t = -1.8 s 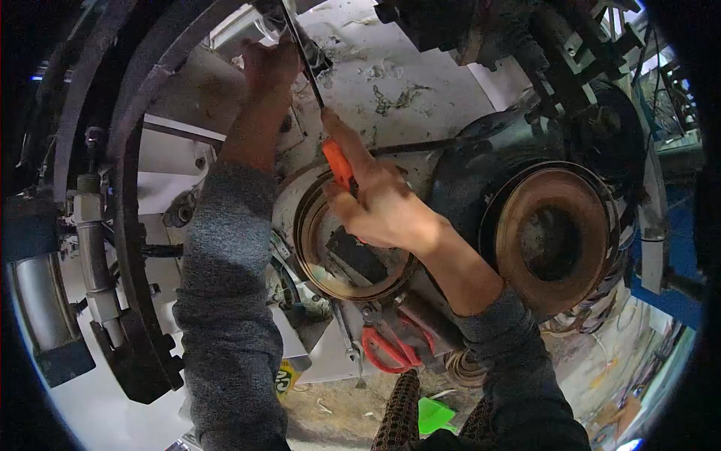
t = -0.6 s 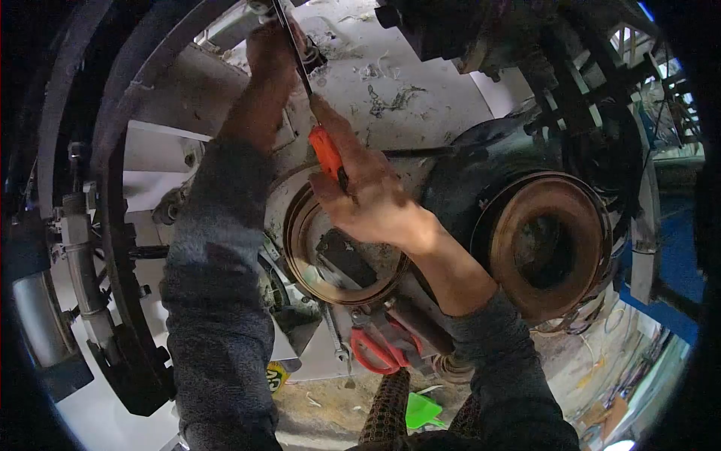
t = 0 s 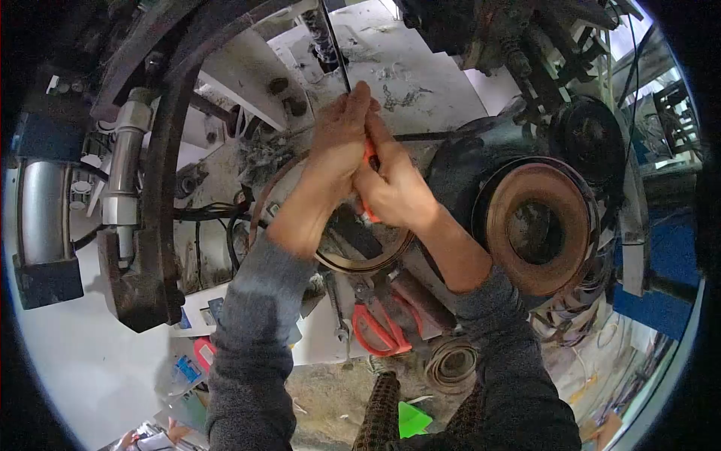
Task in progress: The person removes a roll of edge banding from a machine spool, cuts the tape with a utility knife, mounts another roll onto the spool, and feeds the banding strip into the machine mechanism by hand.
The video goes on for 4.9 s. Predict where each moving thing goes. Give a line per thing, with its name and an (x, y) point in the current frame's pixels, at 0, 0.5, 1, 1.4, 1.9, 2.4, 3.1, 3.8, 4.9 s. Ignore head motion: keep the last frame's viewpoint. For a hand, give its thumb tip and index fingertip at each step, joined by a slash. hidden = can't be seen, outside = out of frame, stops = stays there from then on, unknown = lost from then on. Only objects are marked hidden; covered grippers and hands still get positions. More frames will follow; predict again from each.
orange-handled screwdriver: (368, 151) (363, 157) (358, 160) (355, 161) (352, 162) (352, 159) (352, 132) (341, 146) (462, 252)
left hand: (360, 91)/(375, 111) (349, 100)/(364, 126) (343, 89)/(358, 125) (342, 86)/(363, 123) (343, 89)/(360, 125) (343, 89)/(355, 126) (344, 61)/(353, 99) (334, 75)/(340, 115) (331, 125)/(320, 112)
right hand: (358, 160)/(364, 107) (361, 170)/(360, 114) (348, 171)/(360, 118) (343, 171)/(357, 100) (349, 173)/(355, 112) (343, 174)/(346, 115) (339, 143)/(346, 82) (334, 148)/(348, 86) (452, 272)/(468, 227)

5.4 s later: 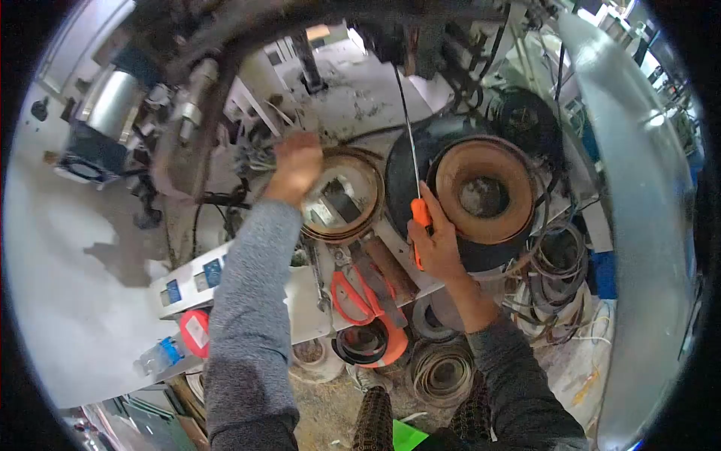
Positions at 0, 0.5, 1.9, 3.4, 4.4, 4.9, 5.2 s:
orange-handled screwdriver: (419, 210) (418, 207) (402, 225) stops
small tan edge banding coil: (339, 195) (339, 195) (337, 192) (394, 417) (360, 324) stops
large gray-brown edge banding roll: (453, 307) (453, 307) (453, 307) (453, 307) (448, 303) (445, 308) (429, 364)
whitish scrap strip: (306, 122) (285, 220) hidden hidden hidden hidden hidden
left hand: (309, 152)/(310, 145) (301, 332)/(290, 287) (304, 449)/(296, 429) (368, 442)/(375, 441) (386, 449)/(386, 447) (382, 445)/(381, 443) (373, 439)/(373, 438)
right hand: (415, 223)/(424, 186) (410, 222)/(419, 187) (343, 242)/(336, 221) (398, 438)/(401, 430) (428, 317)/(453, 292) (442, 329)/(450, 298) (439, 377)/(451, 338)

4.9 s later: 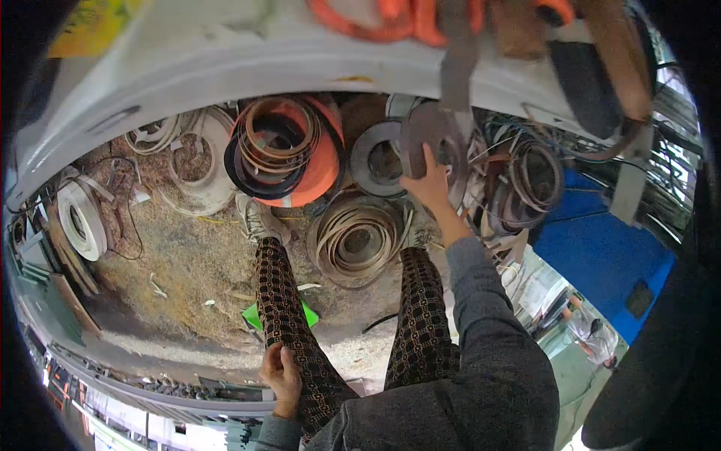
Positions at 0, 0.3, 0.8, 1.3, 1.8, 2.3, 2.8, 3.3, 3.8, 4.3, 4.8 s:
large gray-brown edge banding roll: (433, 152) (433, 225) hidden hidden hidden hidden (693, 282) (689, 277) stops
left hand: (284, 349)/(282, 343) (273, 340)/(272, 335) outside/(221, 426) unknown
right hand: (403, 180)/(428, 144) (427, 265)/(449, 201) unknown

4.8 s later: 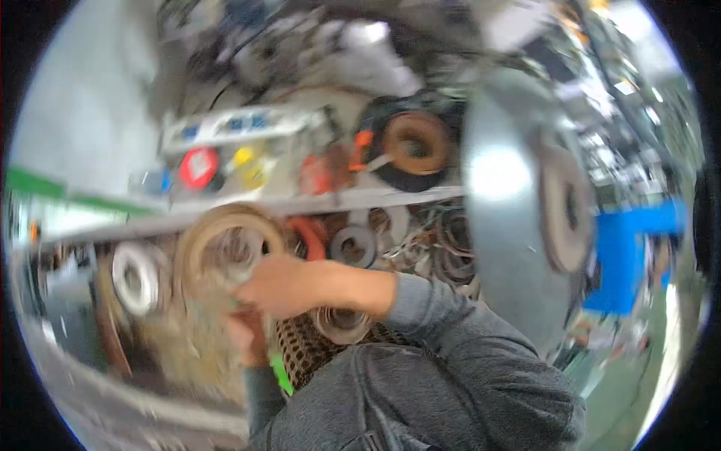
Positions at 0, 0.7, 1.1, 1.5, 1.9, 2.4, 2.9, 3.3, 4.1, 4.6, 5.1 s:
small tan edge banding coil: (231, 254) (615, 217) (578, 200) (566, 204) (581, 216) (589, 216) (579, 205) (586, 195) (577, 175) (576, 167) (571, 152)
left hand: (219, 308)/(237, 292) (605, 228)/(597, 216) (585, 196)/(581, 200) (570, 196)/(564, 199) (560, 188)/(552, 189) (484, 129)/(477, 112) (361, 126)/(361, 116) (289, 38)/outside outside outside outside
right hand: (266, 306)/(259, 299) (648, 266)/(651, 258) (608, 232)/(608, 223) (597, 223)/(597, 223) (565, 214)/(561, 207) (527, 193)/(522, 187) (462, 183)/(456, 169) (482, 96)/(477, 89) (428, 14)/(428, 11) (422, 5)/outside (431, 16)/(431, 16)

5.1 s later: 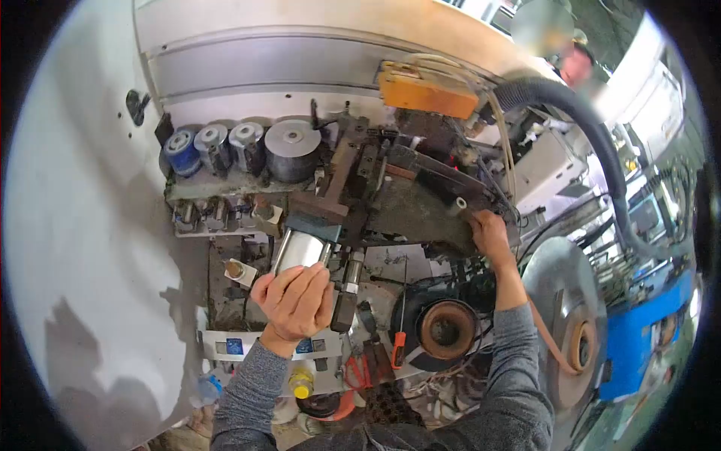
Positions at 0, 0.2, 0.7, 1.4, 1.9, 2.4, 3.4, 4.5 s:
small tan edge banding coil: (581, 345) (573, 349) (555, 346) hidden hidden hidden (577, 362) (594, 357)
left hand: (324, 284)/(324, 273) (324, 285)/(324, 277) (324, 289)/(320, 282) (323, 299)/(317, 285) (323, 300)/(319, 287) (323, 299)/(317, 286) (326, 291)/(323, 282) (325, 277)/(329, 261)
right hand: (471, 221)/(471, 218) (474, 212)/(469, 204) (399, 176)/(397, 168) (470, 212)/(468, 209) (472, 208)/(465, 196) (473, 204)/(467, 197) (433, 205)/(432, 185) (452, 211)/(476, 194)

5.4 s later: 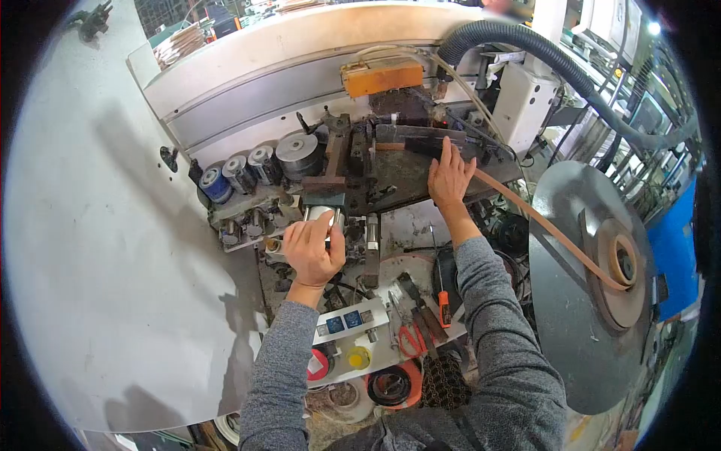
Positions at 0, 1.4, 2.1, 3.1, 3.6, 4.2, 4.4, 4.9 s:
small tan edge banding coil: (622, 260) (618, 267) (616, 271) stops

